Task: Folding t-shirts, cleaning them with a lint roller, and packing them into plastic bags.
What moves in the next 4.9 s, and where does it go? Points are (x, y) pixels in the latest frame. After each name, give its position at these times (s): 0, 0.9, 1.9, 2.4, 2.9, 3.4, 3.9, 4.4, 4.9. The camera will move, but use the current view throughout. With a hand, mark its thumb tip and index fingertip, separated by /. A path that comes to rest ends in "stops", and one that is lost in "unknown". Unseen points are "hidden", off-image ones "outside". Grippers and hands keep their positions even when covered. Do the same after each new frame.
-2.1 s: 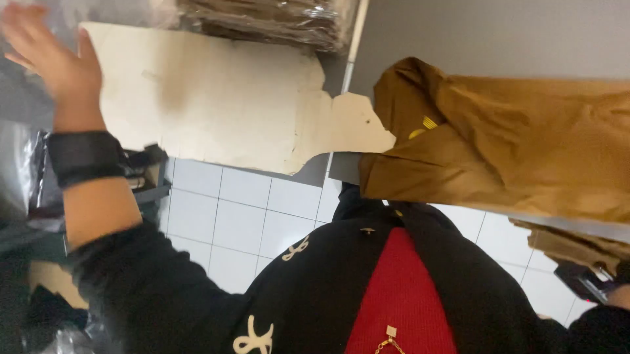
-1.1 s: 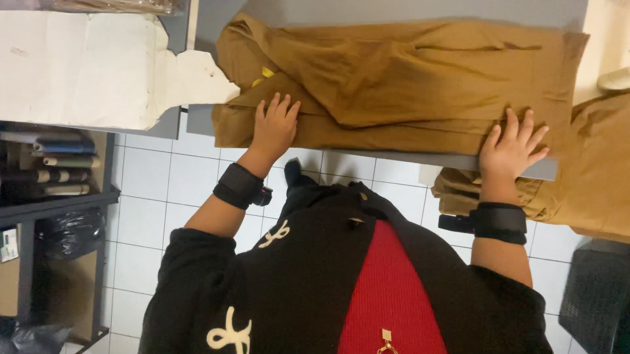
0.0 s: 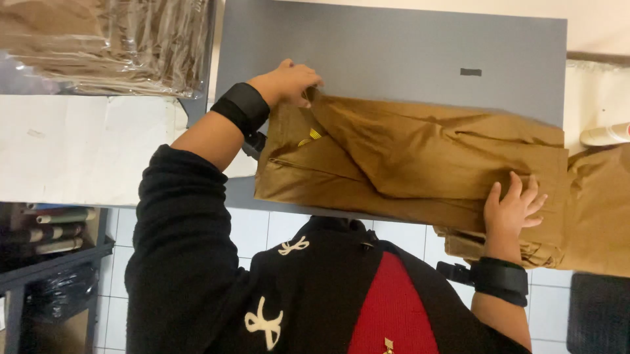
brown t-shirt with green logo: (413, 159) (397, 158) (399, 161) (393, 142) (383, 123) (377, 132) (392, 143) (390, 141) (358, 130)
left hand: (307, 104)/(323, 83) (293, 116)/(291, 110) (314, 175)/(328, 135) (295, 139)/(320, 93) (369, 118)/(373, 85) (394, 179)/(398, 143) (387, 201)/(390, 169) (329, 180)/(326, 150) (322, 184)/(321, 158)
right hand: (496, 187)/(512, 175) (400, 185)/(409, 158) (462, 191)/(472, 169) (542, 217)/(551, 216) (533, 178)/(553, 188) (522, 169)/(535, 173) (566, 181)/(568, 164) (530, 146)/(558, 120) (406, 214)/(406, 176)

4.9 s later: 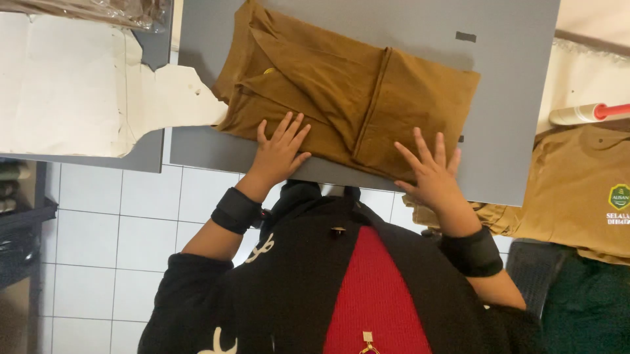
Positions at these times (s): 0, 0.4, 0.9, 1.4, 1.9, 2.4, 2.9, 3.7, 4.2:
brown t-shirt with green logo: (345, 96) (345, 96) (357, 100) (356, 105) (363, 111) (469, 93) (396, 88) (384, 88) (363, 90)
left hand: (309, 155)/(307, 126) (308, 151)/(306, 125) (320, 144)/(311, 125) (322, 156)/(316, 134) (332, 163)/(324, 142) (337, 158)/(330, 142) (333, 158)/(330, 144) (314, 159)/(320, 142) (311, 167)/(317, 157)
right hand: (395, 183)/(395, 144) (409, 185)/(416, 157) (500, 99)/(494, 79) (460, 125)/(486, 119) (484, 126)/(474, 112) (597, 73)/(594, 44) (419, 70)/(437, 22) (325, 173)/(330, 126) (355, 151)/(336, 124)

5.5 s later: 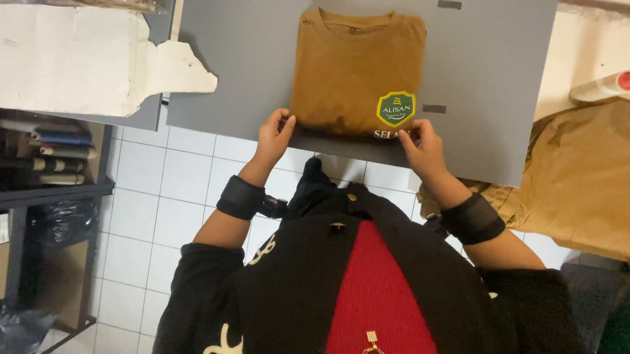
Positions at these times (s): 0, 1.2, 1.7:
brown t-shirt with green logo: (358, 75) (368, 120) (373, 120)
left hand: (295, 118)/(293, 117) (316, 170)/(308, 164) (314, 172)/(309, 165)
right hand: (402, 133)/(411, 127) (310, 54)/(312, 44) (321, 31)/(330, 30)

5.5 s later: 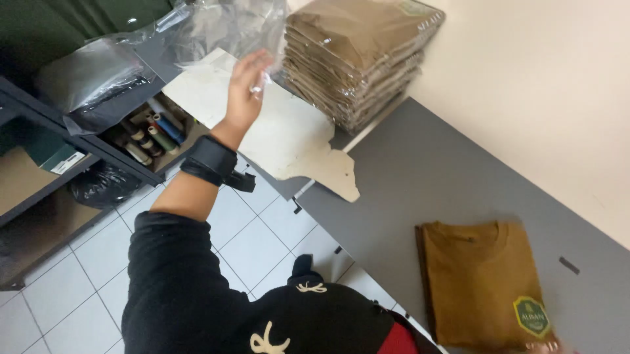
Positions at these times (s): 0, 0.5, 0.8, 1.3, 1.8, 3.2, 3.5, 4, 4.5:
brown t-shirt with green logo: (482, 287) (452, 241) (472, 268) (466, 293) (471, 319) (391, 268) (391, 263) (419, 263) (424, 253)
clear plastic bag: (241, 39) (405, 172) (432, 185) (451, 155) (425, 131) stops
left hand: (261, 75)/(270, 59) (358, 199)/(376, 212) (349, 222)/(373, 221) (355, 207)/(372, 194) (327, 207)/(349, 186) (349, 225)/(370, 247) (344, 240)/(362, 248) (411, 221)/(403, 220) (421, 217)/(409, 193)
right hand: (521, 325)/(538, 317) (445, 276)/(456, 258) (464, 307)/(477, 292) (450, 345)/(458, 326) outside/(473, 353) (391, 324)/(388, 304) (398, 320)/(400, 307) (454, 305)/(458, 310) (462, 295)/(464, 308)

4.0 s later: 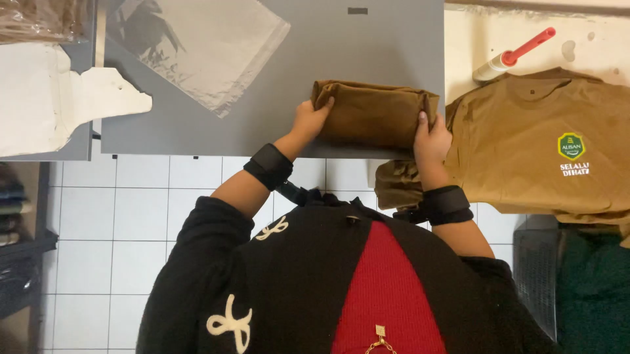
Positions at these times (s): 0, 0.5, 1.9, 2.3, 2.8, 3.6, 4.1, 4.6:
brown t-shirt with green logo: (374, 116) (371, 104) (382, 175) (365, 175) (304, 162) (272, 131) (301, 130) (295, 117)
clear plastic bag: (202, 44) (202, 44) (193, 50) (170, 40) (149, 53) (127, 55) (115, 54) (164, 49)
left hand: (332, 98)/(329, 103) (337, 85)/(311, 78) (232, 117)/(230, 111) (203, 98)/(195, 101) (199, 109)/(194, 107) (209, 80)/(208, 78) (194, 81)/(205, 63) (229, 75)/(230, 63)
right hand: (422, 114)/(430, 113) (422, 100)/(433, 106) (387, 182)/(386, 163) (365, 179)/(370, 167) (311, 174)/(306, 152) (276, 148)/(278, 131) (299, 144)/(305, 133) (306, 129)/(302, 110)

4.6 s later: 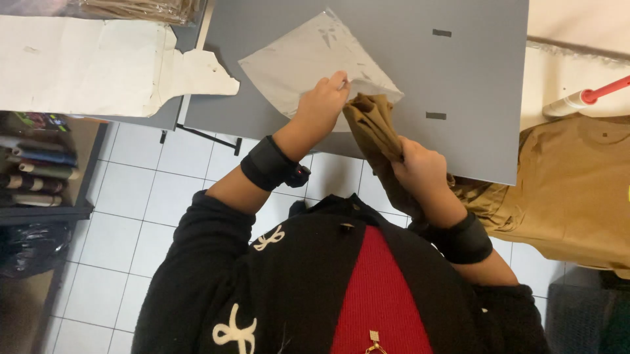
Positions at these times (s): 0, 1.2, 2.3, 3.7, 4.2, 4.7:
brown t-shirt with green logo: (382, 143) (420, 117) (438, 138) (440, 142) (443, 156) (437, 155)
clear plastic bag: (317, 67) (366, 105) (376, 106) (391, 112) (385, 141) (380, 142)
left hand: (339, 96)/(343, 86) (340, 145)/(330, 107) (311, 131)/(309, 103) (320, 143)/(322, 115) (314, 113)/(312, 89) (396, 88)/(397, 70)
right hand: (395, 156)/(397, 138) (415, 117)/(403, 87) (413, 153)/(403, 137) (436, 150)/(431, 125) (442, 170)/(432, 147) (431, 149)/(415, 125)

